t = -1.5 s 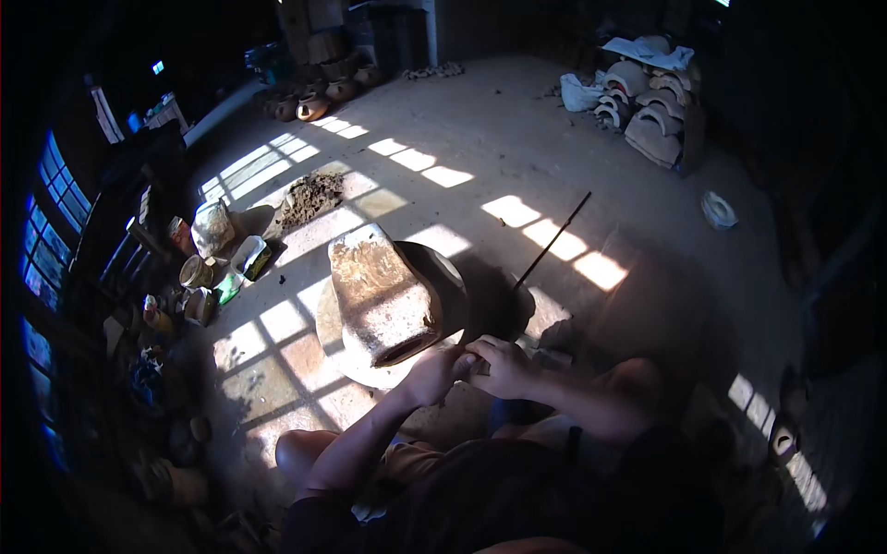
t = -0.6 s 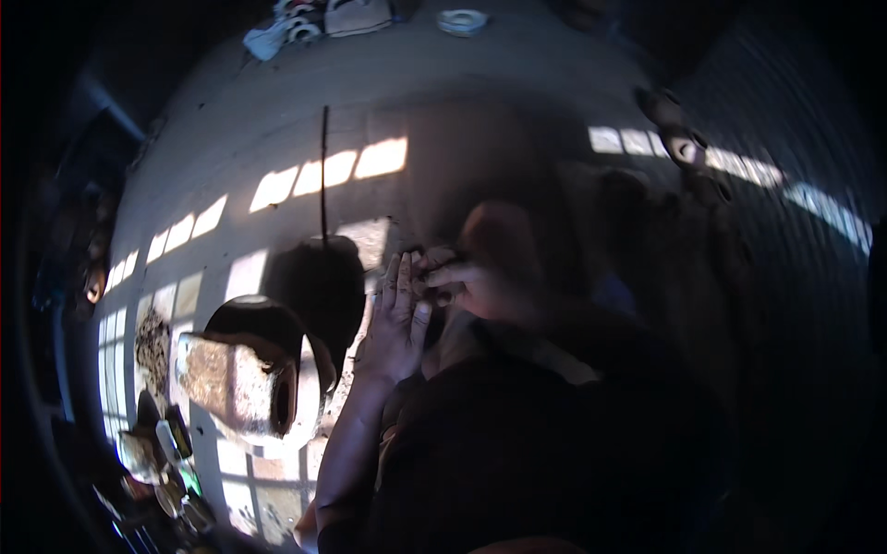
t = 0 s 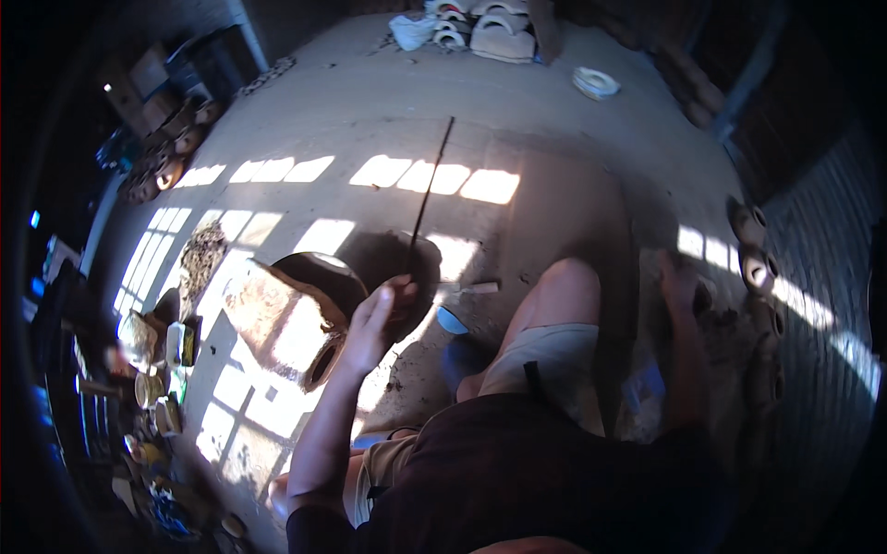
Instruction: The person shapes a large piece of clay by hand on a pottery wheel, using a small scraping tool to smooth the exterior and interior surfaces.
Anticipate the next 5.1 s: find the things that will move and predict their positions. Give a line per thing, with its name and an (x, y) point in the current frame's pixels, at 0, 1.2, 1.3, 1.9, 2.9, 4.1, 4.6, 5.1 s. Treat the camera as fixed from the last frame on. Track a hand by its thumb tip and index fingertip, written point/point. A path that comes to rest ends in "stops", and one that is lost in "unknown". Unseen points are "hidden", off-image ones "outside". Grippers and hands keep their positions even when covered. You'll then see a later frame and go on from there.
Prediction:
large boxy clay vessel: (284, 323) (284, 323) (284, 323) (284, 323) (284, 323) (271, 327) (268, 315) (268, 326)
round pottery wheel: (305, 321) (305, 321) (305, 321) (305, 321) (305, 321) (285, 357) (274, 370) (274, 370)
small piece of soft brown clay: (399, 298) (348, 336) (363, 328) (366, 343) (347, 366) (246, 351) (259, 370) (259, 378)
left hand: (378, 288)/(400, 280) (310, 293)/(308, 261) (325, 292)/(301, 264) (349, 334)/(310, 283) (364, 366)/(295, 321) (260, 370)/(239, 370) (275, 368)/(253, 362) (271, 372)/(251, 366)
right hand: (656, 265)/(662, 253) (359, 272)/(323, 256) (356, 254)/(325, 249) (379, 261)/(342, 274) (349, 291)/(319, 313) (264, 355)/(255, 326) (247, 330)/(272, 354) (214, 283)/(236, 334)

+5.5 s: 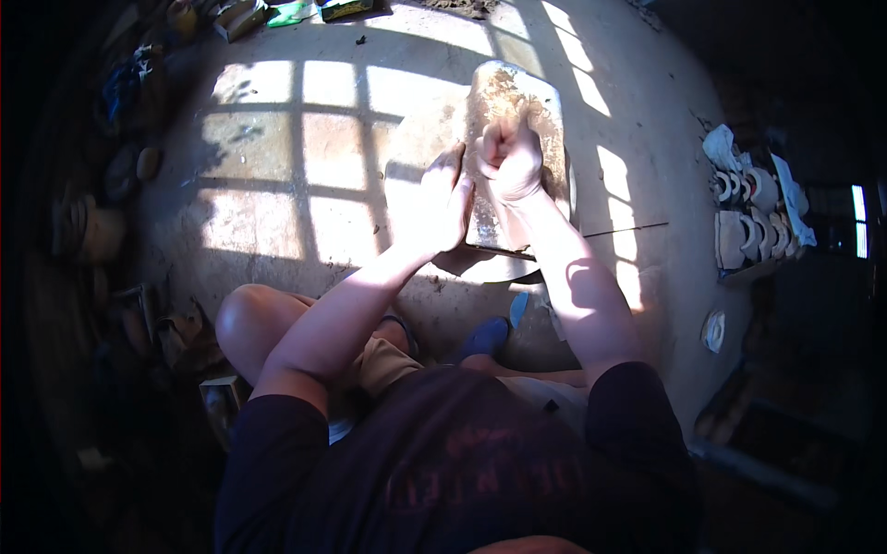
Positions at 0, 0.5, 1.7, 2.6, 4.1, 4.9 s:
small piece of soft brown clay: (510, 222) (510, 222) (512, 215) (520, 199) (510, 203) (510, 203)
left hand: (464, 186)/(457, 154) (465, 181)/(462, 147) (463, 186)/(459, 150) (493, 189)/(463, 142) (465, 185)/(462, 151) (459, 189)/(453, 154)
right hand: (533, 105)/(491, 154) (593, 161)/(536, 188) (496, 182)/(501, 173) (524, 151)/(555, 112) (500, 133)/(549, 87) (492, 127)/(531, 92)

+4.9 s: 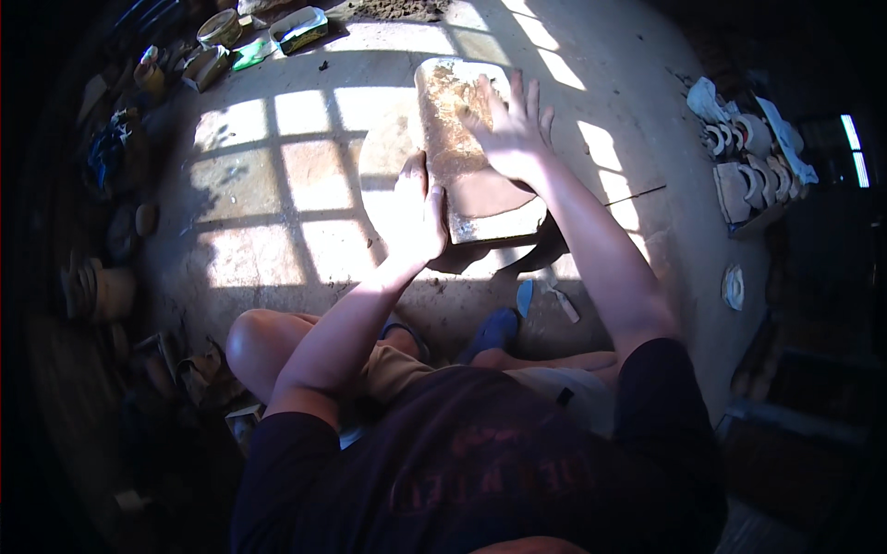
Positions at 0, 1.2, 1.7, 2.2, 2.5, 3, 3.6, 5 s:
small piece of soft brown clay: (491, 193) (529, 188) (573, 208) (617, 270) (641, 261) (604, 212) (577, 209) (590, 218)
left hand: (433, 187)/(421, 154) (494, 221)/(446, 181) (490, 240)/(492, 204) (586, 192)/(609, 181) (639, 205)/(626, 201) (531, 175)/(532, 124) (531, 188)/(539, 139) (534, 177)/(537, 133)
right hand: (454, 120)/(489, 77) (539, 157)/(546, 145) (595, 198)/(597, 180) (594, 321)/(640, 263) (614, 282)/(619, 244) (588, 215)/(591, 190) (551, 220)/(551, 199) (601, 198)/(599, 180)

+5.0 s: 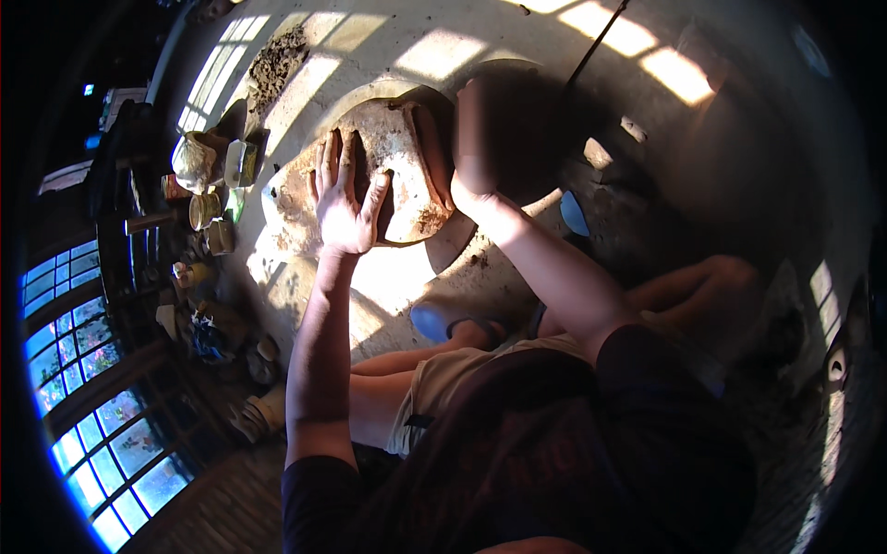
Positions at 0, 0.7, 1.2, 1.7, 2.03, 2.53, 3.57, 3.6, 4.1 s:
small piece of soft brown clay: (434, 157) (434, 157) (434, 157) (434, 157) (434, 157) (441, 179) (434, 191) stops
left hand: (384, 177)/(352, 137) (387, 191)/(361, 140) (389, 197)/(362, 142) unknown
right hand: (470, 114)/(473, 84) (490, 130)/(477, 96) (512, 98)/(504, 71) (502, 72)/(494, 50) (499, 106)/(489, 81) (460, 149)/(453, 146) (462, 172)/(465, 176) (464, 163)/(469, 167) (469, 188)/(469, 178)

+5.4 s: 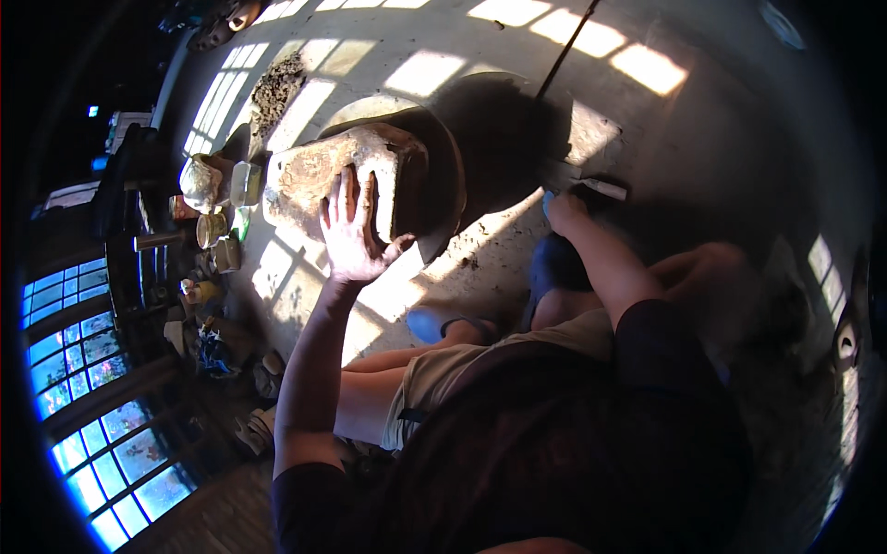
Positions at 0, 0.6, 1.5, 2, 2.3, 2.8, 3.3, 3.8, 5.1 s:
large boxy clay vessel: (341, 180) (332, 182) (357, 179) (364, 185) (359, 186) (364, 186) (345, 195) stops
blue plastic scraper: (549, 204) hidden hidden hidden hidden (785, 255) (449, 165) (421, 131) (457, 241)
left hand: (415, 238)/(368, 174) (423, 205)/(369, 155) (391, 194)/(350, 152) (377, 233)/(336, 182) (378, 238)/(337, 184) (404, 243)/(370, 170) (419, 235)/(369, 171) (426, 225)/(374, 163) (410, 238)/(403, 216)
right hand: (552, 204)/(556, 204) (543, 199)/(544, 194) (729, 379)/(732, 378) (704, 376)/(707, 376) (704, 372)/(707, 369) (785, 245)/(780, 236) (448, 149)/(443, 137) (429, 137)/(420, 126) (453, 222)/(450, 219)

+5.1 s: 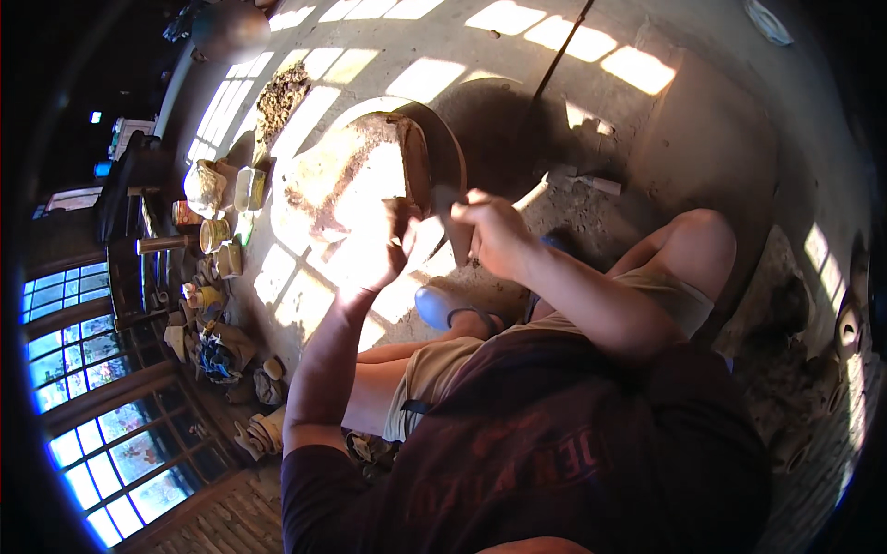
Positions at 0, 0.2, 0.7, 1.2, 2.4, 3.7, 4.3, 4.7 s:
large boxy clay vessel: (355, 177) (355, 181) (353, 175) (347, 182) (360, 174) (364, 166) (336, 183) (336, 183)
blue plastic scraper: (459, 222) (465, 165) (419, 121) (439, 160) (441, 142) (433, 190) (511, 173) (544, 184)
left hand: (415, 225)/(407, 203) (356, 179)/(348, 165) (410, 195)/(368, 160) (412, 186)/(366, 153) (365, 177)/(355, 169) (374, 167)/(357, 159) (454, 155)/(448, 154) (467, 184)/(437, 139)
right hand: (455, 209)/(453, 206) (460, 168)/(458, 163) (435, 129)/(432, 129) (450, 174)/(438, 166) (440, 138)/(439, 134) (443, 192)/(432, 189) (509, 163)/(504, 147) (523, 174)/(521, 188)

